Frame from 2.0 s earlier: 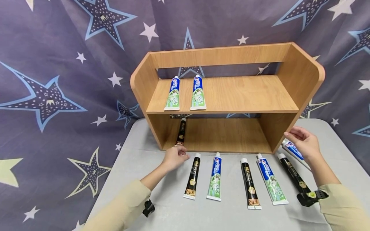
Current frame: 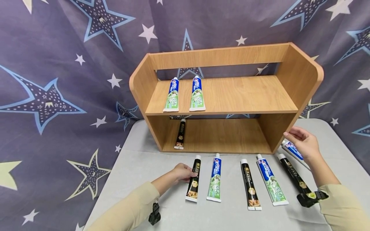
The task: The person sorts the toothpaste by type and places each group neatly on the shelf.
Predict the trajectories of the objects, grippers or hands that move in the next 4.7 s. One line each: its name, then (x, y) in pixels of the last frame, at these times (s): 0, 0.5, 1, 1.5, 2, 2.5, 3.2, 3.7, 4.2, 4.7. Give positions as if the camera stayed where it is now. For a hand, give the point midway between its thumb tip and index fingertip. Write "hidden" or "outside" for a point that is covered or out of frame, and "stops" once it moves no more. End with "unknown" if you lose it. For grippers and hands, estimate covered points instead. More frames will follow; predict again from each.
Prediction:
black toothpaste tube: (195, 178) (193, 178) (193, 172) (195, 166) (196, 154) (197, 141) (196, 138) stops
left hand: (192, 174) (191, 173) (191, 168) (192, 163) (194, 150) (191, 139) (190, 135) (190, 132) (189, 132) (189, 138)

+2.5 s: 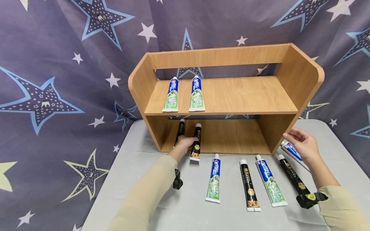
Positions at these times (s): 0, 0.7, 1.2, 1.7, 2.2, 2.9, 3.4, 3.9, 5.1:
left hand: (190, 139) (189, 135) (189, 132) (189, 132) (189, 139) (169, 146) (151, 142) (147, 135) (147, 130)
right hand: (280, 132) (281, 132) (281, 132) (280, 132) (281, 132) (286, 137) (285, 146) (273, 152) (231, 163)

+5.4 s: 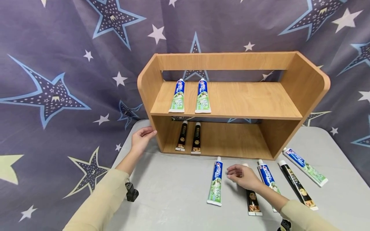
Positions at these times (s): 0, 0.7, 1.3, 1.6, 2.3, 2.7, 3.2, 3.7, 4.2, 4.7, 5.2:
blue and green toothpaste tube: (217, 182) (216, 181) (214, 180) (213, 180) (213, 185) (214, 185) (215, 179) (220, 172) (228, 168) (234, 157) (240, 139)
right hand: (223, 173) (216, 176) (211, 179) (211, 180) (210, 185) (210, 184) (209, 178) (215, 172) (223, 166) (230, 155) (234, 138)

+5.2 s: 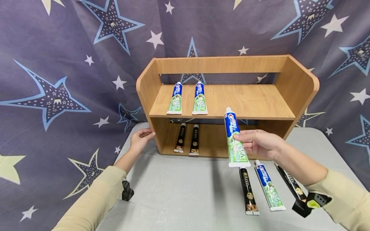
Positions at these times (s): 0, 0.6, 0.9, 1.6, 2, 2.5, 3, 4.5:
blue and green toothpaste tube: (235, 138) (233, 121) (230, 111) (228, 97) (225, 96) (220, 97) stops
right hand: (229, 137) (227, 120) (225, 110) (226, 96) (225, 94) (221, 95) stops

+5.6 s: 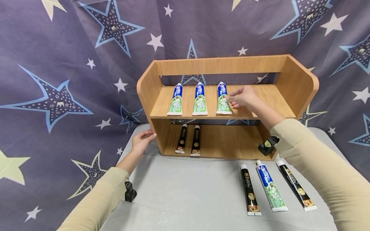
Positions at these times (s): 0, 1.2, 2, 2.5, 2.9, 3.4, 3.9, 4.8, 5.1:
black toothpaste tube: (249, 189) (249, 189) (249, 189) (249, 189) (245, 188) (246, 188) (246, 189) (235, 172) (231, 165)
right hand: (225, 98) (239, 139) (243, 169) (245, 181) (243, 183) (242, 184) (242, 186) (231, 170) (227, 162)

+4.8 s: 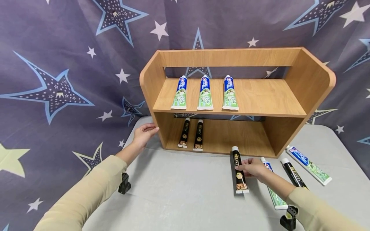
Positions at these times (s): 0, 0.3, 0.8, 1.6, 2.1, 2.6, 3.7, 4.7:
black toothpaste tube: (239, 170) (235, 162) (227, 152) (220, 145) (216, 143) (216, 138) (214, 135) (214, 135)
right hand: (234, 167) (230, 159) (223, 149) (217, 142) (213, 139) (214, 135) (211, 134) (222, 142)

